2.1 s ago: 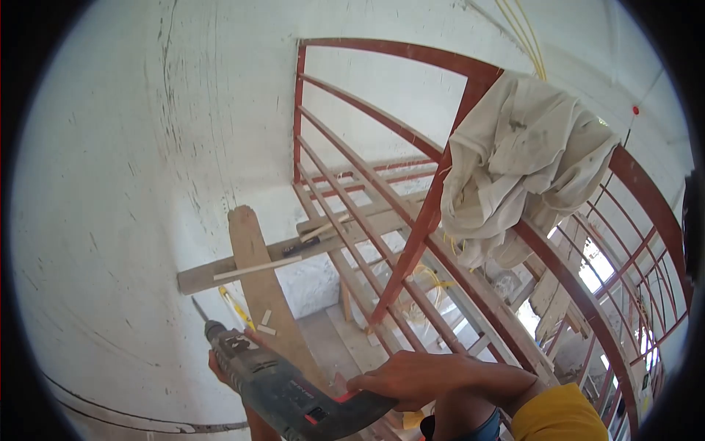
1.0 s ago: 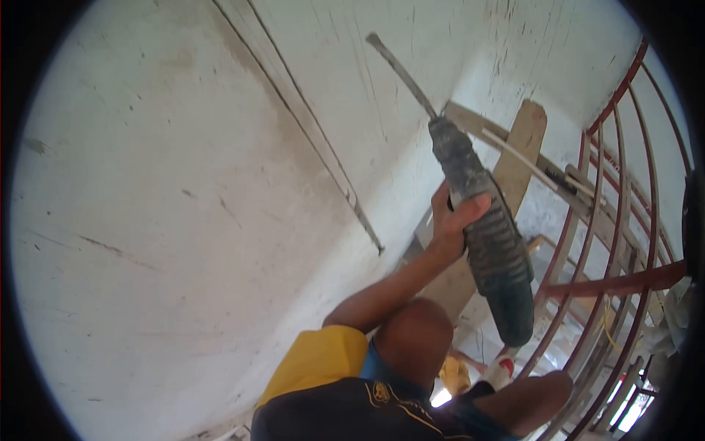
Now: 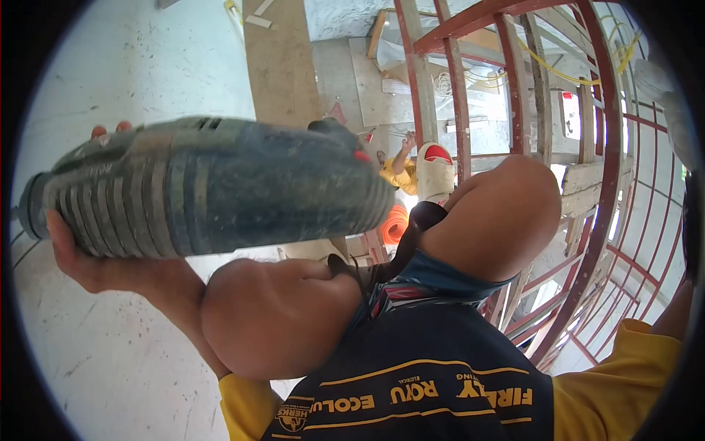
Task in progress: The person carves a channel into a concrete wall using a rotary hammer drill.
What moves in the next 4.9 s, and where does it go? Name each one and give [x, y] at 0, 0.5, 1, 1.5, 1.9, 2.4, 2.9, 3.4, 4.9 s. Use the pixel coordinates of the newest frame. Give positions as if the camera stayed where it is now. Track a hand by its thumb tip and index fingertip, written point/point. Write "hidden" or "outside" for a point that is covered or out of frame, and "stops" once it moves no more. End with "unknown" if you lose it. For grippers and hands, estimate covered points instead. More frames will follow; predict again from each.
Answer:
dark rotary hammer drill: hidden [207, 206] [137, 241] hidden hidden hidden hidden hidden hidden

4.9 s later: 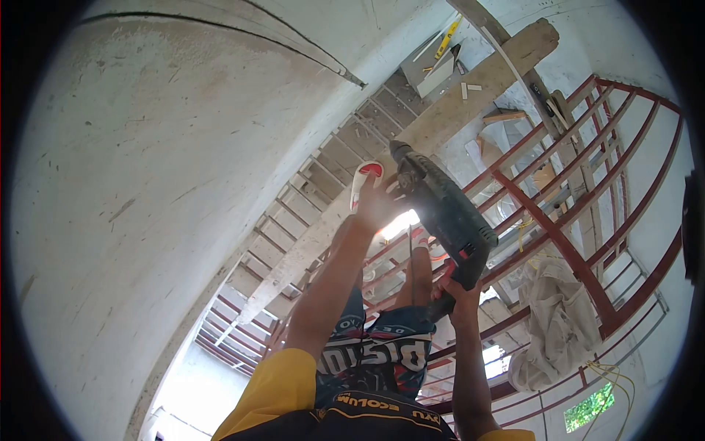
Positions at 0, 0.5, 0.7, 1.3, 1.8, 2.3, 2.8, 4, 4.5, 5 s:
dark rotary hammer drill: [441, 205] [434, 206] [420, 201] [404, 165] [406, 157] [404, 155] [387, 156] [384, 120] [387, 125] [373, 121]
left hand: [381, 169]/[404, 179] [417, 180]/[441, 188] [401, 170]/[424, 177] [388, 123]/[402, 134] [398, 123]/[401, 128] [395, 125]/[400, 128] [370, 125]/[380, 128] [368, 94]/[387, 101] [367, 97]/[388, 106] [353, 96]/[379, 104]
right hand: [444, 279]/[445, 271] [435, 281]/[440, 275] [428, 275]/[434, 260] [433, 226]/[435, 202] [440, 208]/[441, 187] [433, 202]/[437, 184] [419, 205]/[422, 187] [420, 157]/[420, 146] [416, 161]/[418, 151] [400, 155]/[403, 151]

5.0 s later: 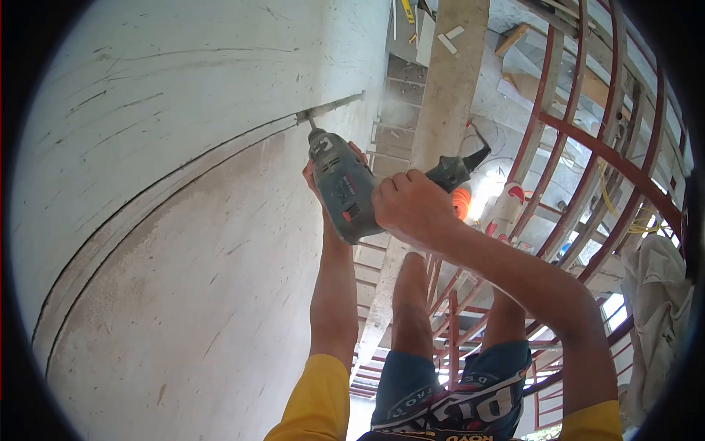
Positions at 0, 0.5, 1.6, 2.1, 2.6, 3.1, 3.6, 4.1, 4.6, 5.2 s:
dark rotary hammer drill: [339, 180] [375, 170] [397, 154] [362, 112] [374, 165] [382, 135] [358, 108] [356, 158] [380, 159] [381, 153]
left hand: [305, 158]/[339, 146] [336, 150]/[362, 142] [359, 124]/[374, 124] [329, 95]/[350, 90] [343, 130]/[362, 132] [357, 107]/[374, 114] [333, 91]/[356, 91] [328, 122]/[346, 129] [360, 122]/[370, 133] [363, 120]/[372, 131]
right hand: [393, 207]/[394, 201] [427, 195]/[427, 188] [468, 184]/[457, 164] [433, 125]/[429, 115] [430, 210]/[429, 188] [454, 167]/[443, 151] [422, 131]/[420, 121] [407, 204]/[406, 189] [428, 197]/[426, 184] [424, 191]/[420, 177]

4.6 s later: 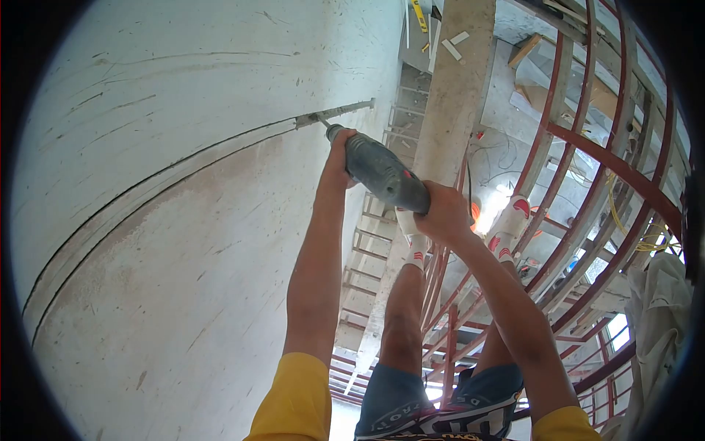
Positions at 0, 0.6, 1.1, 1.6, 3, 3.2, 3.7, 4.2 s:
dark rotary hammer drill: [372, 165] [376, 159] [391, 135] [339, 108] [415, 107] [413, 101] [421, 139] [407, 122]
left hand: [354, 127]/[365, 139] [359, 125]/[369, 137] [343, 111]/[365, 109] [308, 95]/[328, 94] [382, 89]/[383, 101] [379, 85]/[381, 97] [384, 111]/[391, 121] [365, 97]/[377, 108]
right hand: [420, 206]/[418, 193] [418, 200]/[415, 185] [442, 189]/[439, 179] [355, 141]/[366, 140] [455, 118]/[449, 121] [449, 104]/[450, 112] [454, 167]/[452, 163] [444, 151]/[443, 147]

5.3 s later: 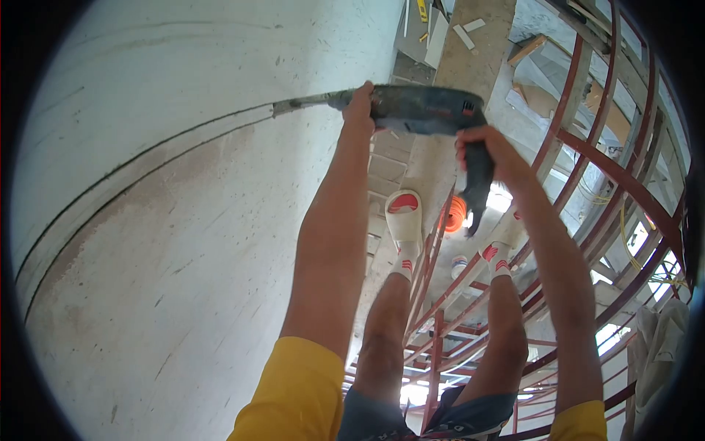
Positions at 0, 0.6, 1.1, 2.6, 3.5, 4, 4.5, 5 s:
dark rotary hammer drill: [411, 109] [391, 132] [296, 173] [272, 161] [270, 151] [404, 174] [434, 86] [395, 107]
left hand: [373, 81]/[374, 94] [328, 98]/[362, 94] [264, 149]/[301, 131] [276, 164]/[300, 149] [292, 159]/[321, 149] [331, 131]/[363, 127] [348, 70]/[377, 64] [321, 87]/[350, 79]
right hand: [466, 131]/[464, 136] [460, 199]/[459, 147] [345, 244]/[320, 186] [279, 207]/[280, 174] [292, 202]/[285, 174] [463, 265]/[471, 217] [509, 137]/[502, 123] [456, 166]/[460, 149]

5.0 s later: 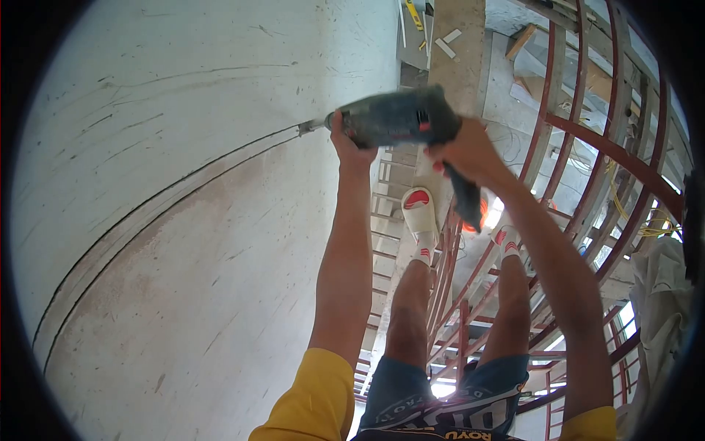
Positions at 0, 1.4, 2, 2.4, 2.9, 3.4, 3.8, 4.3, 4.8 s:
dark rotary hammer drill: [388, 119] [397, 227] [390, 225] [398, 207] [406, 191] [387, 201] [325, 238] [286, 226] [342, 188]
left hand: [335, 110]/[355, 102] [343, 180]/[361, 177] [336, 197]/[352, 166] [332, 177]/[354, 154] [341, 157]/[361, 151] [324, 164]/[346, 156] [275, 187]/[313, 173] [256, 178]/[301, 164] [288, 150]/[316, 143]
right hand: [429, 153]/[433, 141] [489, 285]/[479, 245] [474, 274]/[455, 236] [500, 257]/[462, 213] [517, 232]/[488, 178] [497, 249]/[459, 194] [430, 309]/[380, 257] [349, 290]/[303, 241] [434, 238]/[381, 177]

